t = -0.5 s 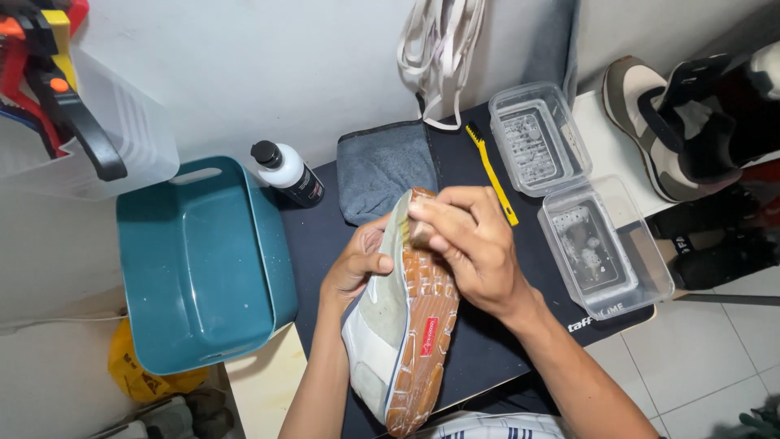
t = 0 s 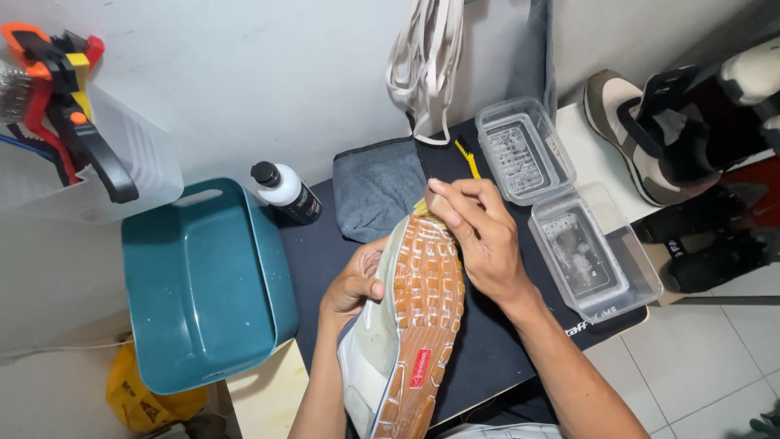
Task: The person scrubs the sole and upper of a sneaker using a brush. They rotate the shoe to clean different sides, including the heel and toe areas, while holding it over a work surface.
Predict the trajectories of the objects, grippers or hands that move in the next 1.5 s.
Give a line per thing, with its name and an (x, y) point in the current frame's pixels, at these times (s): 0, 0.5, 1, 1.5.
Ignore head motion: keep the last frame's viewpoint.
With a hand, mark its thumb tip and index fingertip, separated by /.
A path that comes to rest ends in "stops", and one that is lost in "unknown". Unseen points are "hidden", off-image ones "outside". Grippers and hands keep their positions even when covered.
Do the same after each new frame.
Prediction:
white sneaker with gum sole: (403, 329) (396, 320) (390, 318) (386, 310)
wooden scrub brush: (431, 209) (407, 313) (454, 194) (463, 184)
left hand: (395, 292)/(425, 233) (373, 276)/(402, 229) (358, 272)/(372, 225) (352, 267)/(363, 220)
right hand: (449, 210)/(435, 182) (407, 348)/(388, 316) (472, 165)/(454, 152) (448, 220)/(474, 156)

